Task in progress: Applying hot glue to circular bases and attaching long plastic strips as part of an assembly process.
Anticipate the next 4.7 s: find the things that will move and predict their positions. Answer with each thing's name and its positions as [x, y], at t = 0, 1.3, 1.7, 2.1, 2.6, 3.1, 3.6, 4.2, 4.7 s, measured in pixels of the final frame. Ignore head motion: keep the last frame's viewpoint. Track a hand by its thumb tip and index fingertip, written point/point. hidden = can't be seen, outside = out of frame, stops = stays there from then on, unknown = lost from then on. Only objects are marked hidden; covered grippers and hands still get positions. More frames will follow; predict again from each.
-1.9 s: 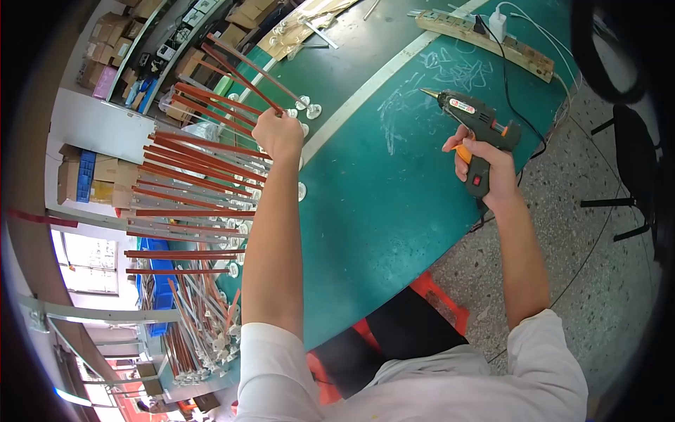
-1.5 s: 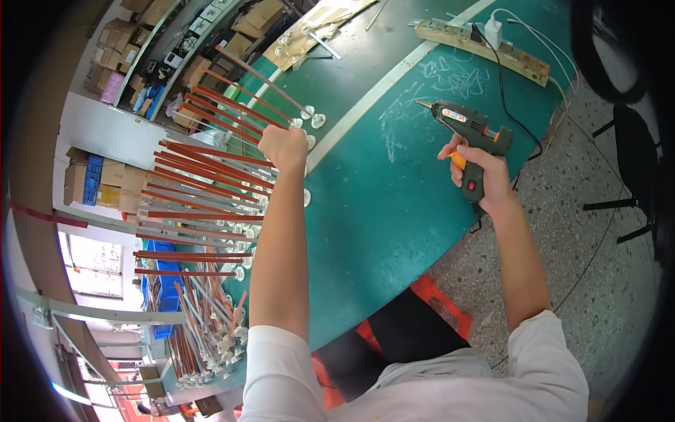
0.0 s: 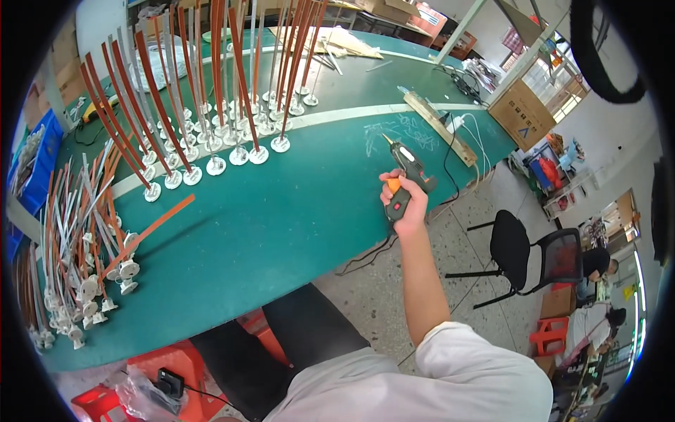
dark green hot glue gun: [408, 171] [400, 170] [378, 177] [304, 217] [304, 225] stops
orange strip on round white base: [289, 87] [289, 87] [289, 87] [289, 87] [289, 87] [289, 87] [292, 88] [358, 70] [340, 69]
right hand: [402, 177]/[394, 174] [394, 179]/[384, 173] [370, 194]/[364, 179] [320, 236]/[311, 209] [313, 109]/[308, 103] [308, 112]/[302, 109] [282, 145]/[287, 138] [328, 99]/[330, 102] [322, 96]/[327, 98]

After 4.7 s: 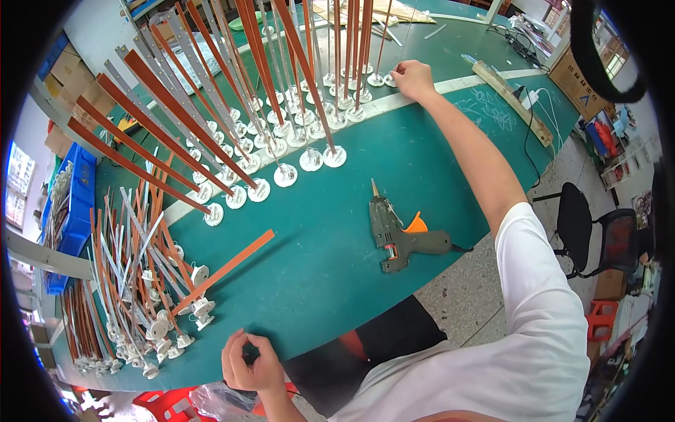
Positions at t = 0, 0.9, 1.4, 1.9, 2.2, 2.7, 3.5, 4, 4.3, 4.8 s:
orange strip on round white base: [406, 42] [395, 43] [386, 43] [391, 44] [405, 41] [388, 44] [418, 62] stops
right hand: [390, 73]/[395, 74] [388, 81]/[392, 78] [381, 79]/[385, 77] [383, 82]/[387, 81] [382, 88]/[392, 83] [374, 90]/[389, 78] [468, 78]/[467, 106] [562, 105]/[547, 157] [563, 169]/[526, 217] [478, 281]/[444, 305]

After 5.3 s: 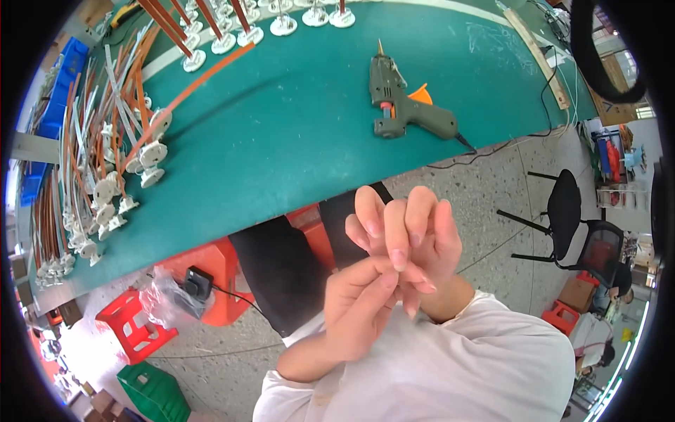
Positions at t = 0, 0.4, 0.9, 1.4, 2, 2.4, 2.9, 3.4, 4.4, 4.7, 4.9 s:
left hand: [381, 273]/[413, 276] [392, 294]/[421, 275] [395, 286]/[415, 271] [407, 286]/[413, 261] [366, 320]/[315, 206] [392, 309]/[337, 203] [382, 290]/[341, 198] [302, 277]/[342, 194] [218, 291]/[292, 209] [221, 160]/[220, 145] [241, 154]/[236, 144]
right hand: [447, 195]/[421, 239] [465, 200]/[427, 261] [449, 189]/[419, 253] [431, 183]/[405, 242] [379, 237]/[352, 225] [400, 215]/[381, 240] [399, 209]/[380, 238] [389, 222]/[371, 240] [532, 359]/[510, 368] [573, 375]/[554, 370] [576, 375]/[559, 377]

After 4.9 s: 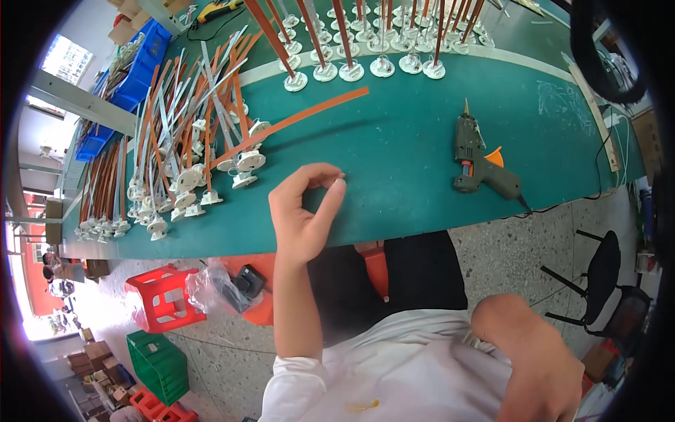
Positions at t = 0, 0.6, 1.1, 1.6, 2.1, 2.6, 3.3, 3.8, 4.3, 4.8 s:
orange strip on round white base: [440, 34] [440, 34] [440, 34] [440, 34] [440, 34] [473, 6] outside outside outside outside
orange strip on round white base: hidden hidden hidden hidden hidden hidden hidden hidden [410, 13] [387, 56]
left hand: [334, 182]/[330, 171] [340, 188]/[334, 180] stops
right hand: [570, 418]/[557, 419] [587, 386]/[567, 419] [599, 372]/[577, 412] [591, 369]/[575, 397] [499, 108]/[510, 111] [443, 61]/[447, 57] [472, 35]/[477, 38] [470, 38]/[477, 39] [464, 47]/[469, 40] [435, 53]/[437, 51]

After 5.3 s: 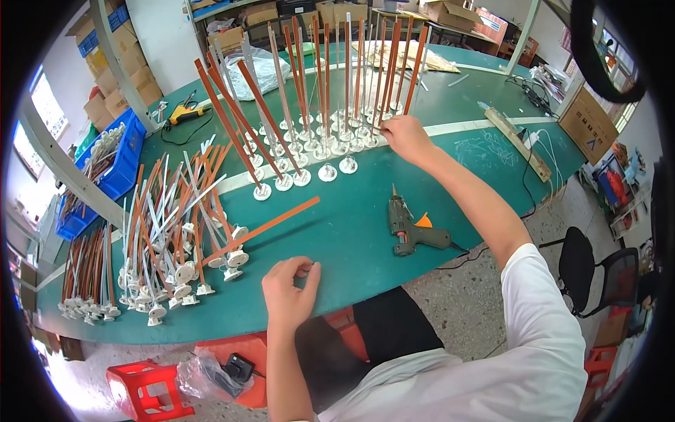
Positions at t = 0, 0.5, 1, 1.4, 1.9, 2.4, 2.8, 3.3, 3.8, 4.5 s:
dark green hot glue gun: [408, 230] [408, 230] [408, 230] [408, 230] [408, 230] [408, 230] [408, 230] [408, 230] [408, 216] [416, 205]
orange strip on round white base: [353, 119] [392, 79] [392, 81] [393, 80] [393, 84] [393, 84] [393, 84] [393, 84] [393, 84] hidden
orange strip on round white base: [347, 101] [347, 101] [347, 101] [347, 101] [348, 102] [467, 90] [422, 84] [422, 84] [422, 84] hidden
right hand: [383, 133]/[383, 130] [388, 124]/[390, 123] [388, 123]/[389, 126] [387, 123]/[392, 123] [346, 155]/[348, 150] [429, 117]/[431, 119] [415, 117]/[418, 120] [420, 165]/[427, 159] [429, 226]/[419, 205] [404, 225]/[394, 216]

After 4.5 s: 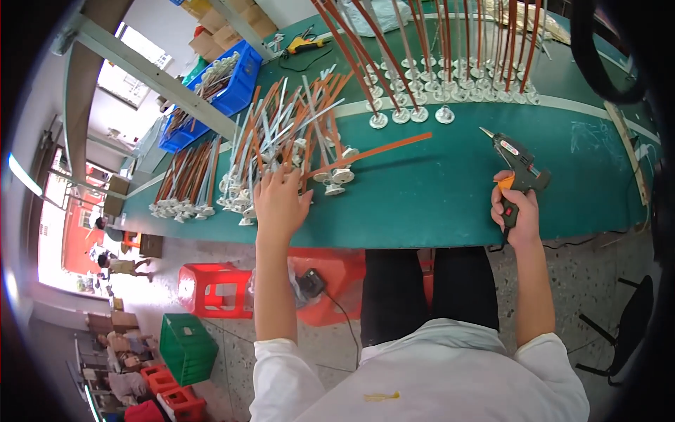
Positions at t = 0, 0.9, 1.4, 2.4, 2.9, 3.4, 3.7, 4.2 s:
dark green hot glue gun: [521, 169] [521, 170] [454, 270] [406, 275] stops
orange strip on round white base: [289, 142] [247, 194] [295, 247] [313, 215] [314, 216] [314, 216] [315, 212] [316, 204]
left hand: [308, 187]/[295, 170] [248, 248]/[245, 242] [328, 216]/[343, 219] [338, 198]/[357, 236] [332, 200]/[356, 235] [332, 199]/[355, 236] unknown
right hand: [507, 187]/[500, 175] [503, 191]/[496, 179] [433, 304]/[429, 286] [403, 295]/[405, 288] stops

